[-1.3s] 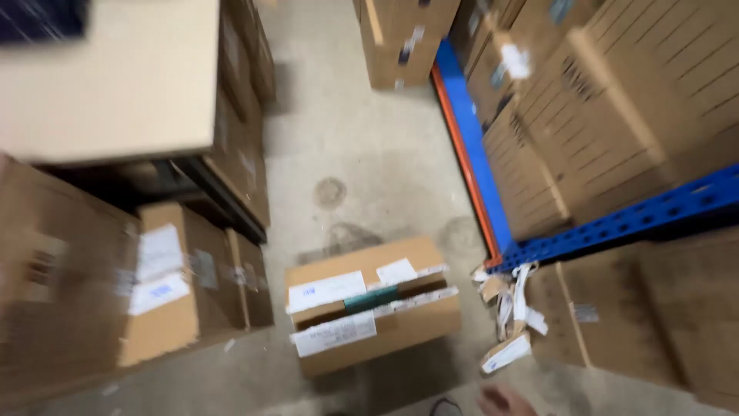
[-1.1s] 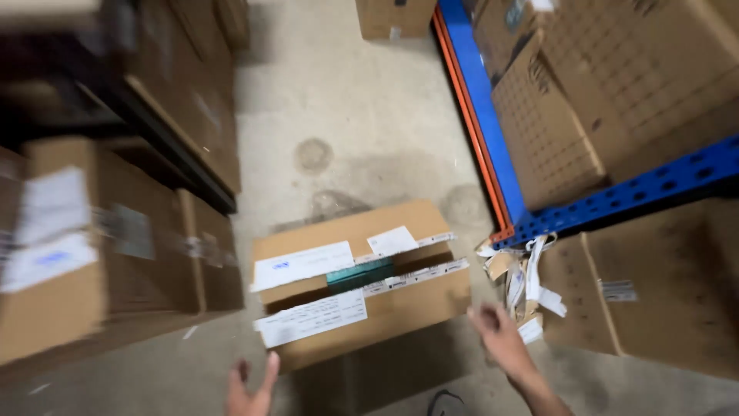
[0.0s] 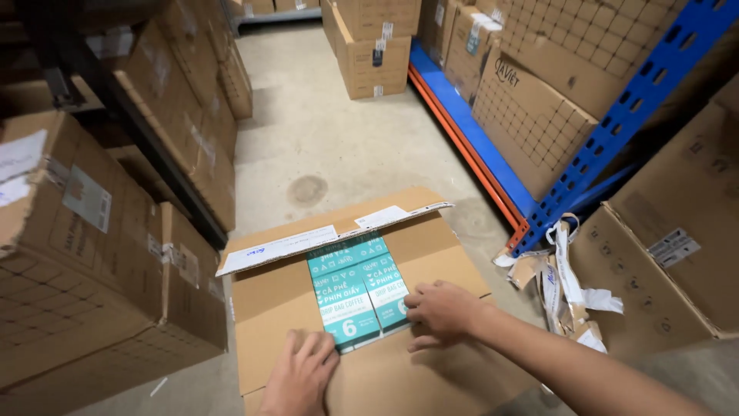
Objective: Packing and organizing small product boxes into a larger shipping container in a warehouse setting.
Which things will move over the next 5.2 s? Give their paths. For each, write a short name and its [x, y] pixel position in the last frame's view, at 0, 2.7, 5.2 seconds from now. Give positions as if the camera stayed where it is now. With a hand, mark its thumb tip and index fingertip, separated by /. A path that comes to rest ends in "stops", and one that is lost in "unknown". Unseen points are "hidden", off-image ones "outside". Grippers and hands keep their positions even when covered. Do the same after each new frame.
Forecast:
large cardboard carton of coffee boxes: [358, 312] [410, 372] hidden
left hand: [335, 403]/[334, 353] [210, 358]/[166, 350] unknown
right hand: [413, 350]/[422, 320] [487, 370]/[540, 367] unknown

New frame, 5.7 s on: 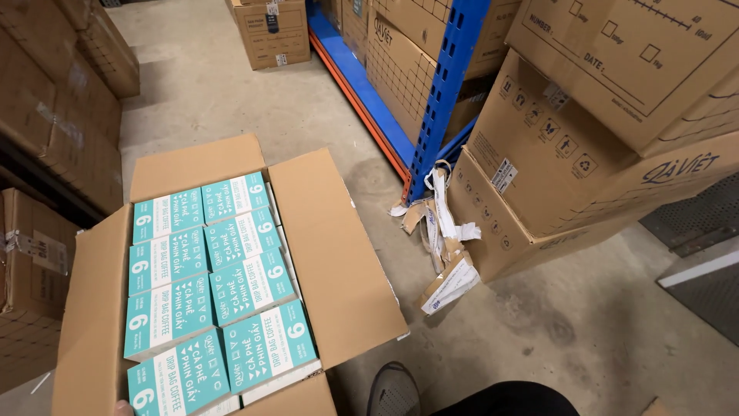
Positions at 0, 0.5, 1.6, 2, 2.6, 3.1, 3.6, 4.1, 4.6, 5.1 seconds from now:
large cardboard carton of coffee boxes: hidden [220, 297] [190, 303] [202, 296] [195, 294] stops
teal coffee box: [179, 377] [179, 377] [179, 377] [179, 377] [209, 375] [164, 323] [165, 309] [155, 309] [161, 312] [164, 310]
teal coffee box: [269, 344] [269, 344] [269, 344] [269, 344] [275, 337] [242, 291] [230, 273] [215, 280] [201, 283] [171, 286]

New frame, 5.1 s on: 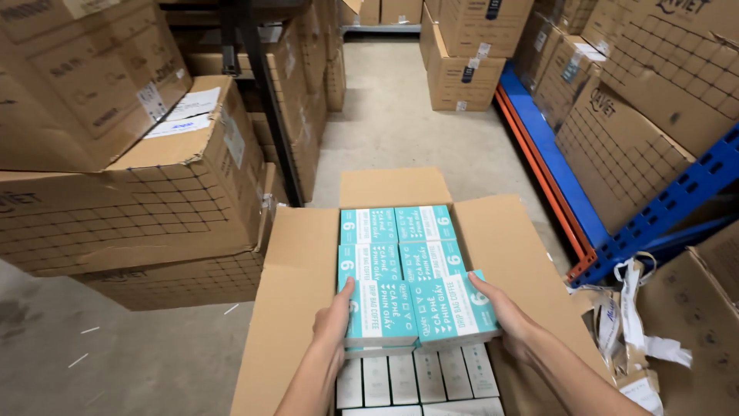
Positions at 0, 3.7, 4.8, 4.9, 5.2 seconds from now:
teal coffee box: [379, 311] [397, 302] stops
teal coffee box: [454, 307] [475, 312] stops

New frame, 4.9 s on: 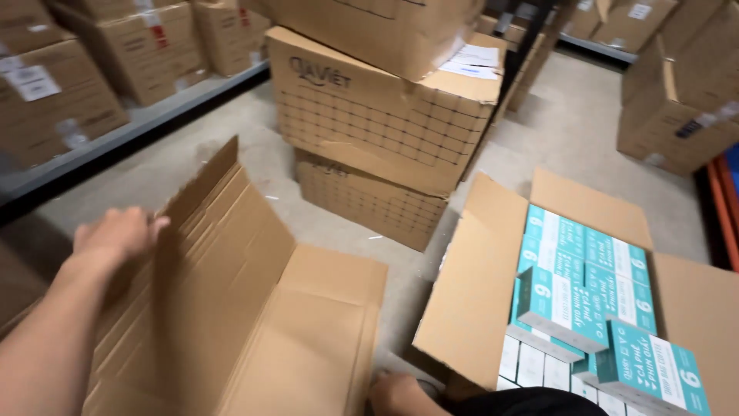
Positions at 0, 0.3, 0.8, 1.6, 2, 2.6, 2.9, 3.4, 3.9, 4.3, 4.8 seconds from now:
flattened cardboard box: [248, 324] [258, 310] [259, 320] [313, 273] stops
teal coffee box: [562, 307] [562, 307] [562, 307] [557, 308] [549, 321] [568, 401] outside [418, 210] [370, 314] [416, 297] [416, 297]
teal coffee box: [656, 367] [656, 367] [656, 367] [656, 367] [645, 362] [634, 349] [634, 349] [634, 349] [634, 349] [634, 349] [643, 367]
teal coffee box: hidden hidden hidden [570, 331] [552, 334] [565, 383] [570, 382] [438, 334] [361, 306] [384, 302] [384, 302]
teal coffee box: hidden hidden hidden hidden hidden [572, 332] [572, 332] [572, 332] [572, 332] [572, 332] [599, 371]
left hand: [164, 217]/[148, 235] [197, 206]/[182, 207] [296, 363]/[274, 336] [582, 302]/[543, 262] [602, 334]/[558, 298] outside/[588, 361] [636, 415]/[579, 380] [415, 217]/[414, 209] [360, 303]/[349, 298] [622, 280]/[596, 261] [691, 368]/[628, 341]
right hand: [376, 402]/[372, 395] [288, 399]/[292, 378] [633, 407]/[612, 369] outside [675, 367]/[648, 369] [655, 376]/[609, 379] [661, 406]/[616, 396] [617, 402]/[594, 415] [604, 391]/[593, 397] [671, 384]/[640, 379] [686, 394]/[643, 378]

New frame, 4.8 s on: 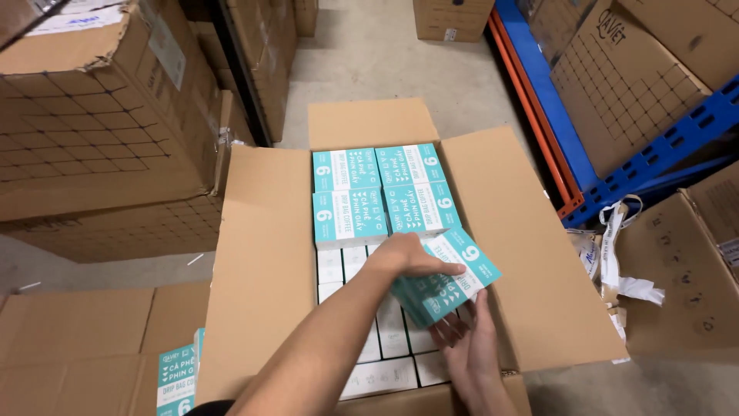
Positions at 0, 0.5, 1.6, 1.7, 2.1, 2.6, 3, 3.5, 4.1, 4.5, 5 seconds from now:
teal coffee box: [450, 275] [263, 216] [145, 381] [153, 373] [150, 366] stops
teal coffee box: [176, 381] [176, 381] [176, 381] [176, 381] [176, 381] [176, 381] [190, 377] [177, 348] hidden hidden hidden
teal coffee box: [418, 303] hidden outside [141, 415] outside outside outside hidden hidden hidden hidden
teal coffee box: [350, 215] [350, 215] [350, 215] [350, 215] [350, 215] [350, 215] [350, 215] [350, 215] [352, 218] [348, 163] [347, 162]
teal coffee box: [421, 208] [421, 208] [421, 208] [421, 208] [421, 208] [421, 208] [421, 208] [421, 208] [416, 216] [420, 157] [415, 163]
teal coffee box: [345, 169] [345, 169] [345, 169] [345, 169] [345, 169] [345, 169] [345, 169] [345, 169] [345, 169] [345, 169] [348, 199]
teal coffee box: [410, 164] [410, 164] [410, 164] [410, 164] [410, 164] [410, 164] [410, 164] [410, 164] [410, 164] [410, 164] [417, 187]
left hand: [467, 272]/[429, 258] [223, 243]/[222, 226] [114, 369]/[135, 371] [125, 361]/[128, 365] [257, 368]/[270, 355] [244, 387]/[252, 397] [154, 409]/[202, 384] [158, 296]/[147, 300] [338, 250]/[337, 197] [343, 201]/[336, 141] [360, 173]/[335, 152]
right hand: [482, 289]/[453, 286] [444, 308]/[398, 272] [377, 383]/[386, 385] [377, 383]/[385, 385] [383, 379]/[391, 383] [382, 379]/[394, 383] [376, 379]/[385, 387] [408, 277]/[419, 267] [422, 243]/[415, 185] [427, 188]/[420, 127] [403, 170]/[402, 144]

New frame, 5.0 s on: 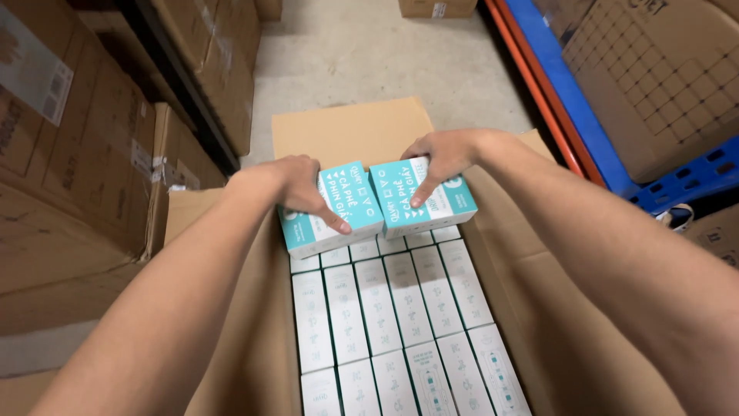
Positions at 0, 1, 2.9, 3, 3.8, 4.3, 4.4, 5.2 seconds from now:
teal coffee box: [329, 208] [369, 401] hidden hidden hidden hidden hidden hidden
teal coffee box: [423, 194] [461, 391] hidden hidden hidden hidden hidden hidden
teal coffee box: [335, 248] [367, 333] hidden hidden hidden hidden hidden hidden
teal coffee box: [427, 228] [451, 352] hidden hidden hidden hidden hidden hidden
pair of teal and white coffee boxes: [485, 372] [485, 372] [485, 372] [482, 371] [458, 361] [477, 393] [505, 391] outside
pair of teal and white coffee boxes: [413, 381] [413, 381] [413, 381] [413, 381] [413, 381] [413, 381] [413, 381] [450, 411]
left hand: [350, 234]/[311, 193] outside/[355, 337] outside outside outside outside/[383, 414] outside/[381, 407] [492, 415]/[398, 384]
right hand: [410, 216]/[404, 170] outside/[443, 320] unknown

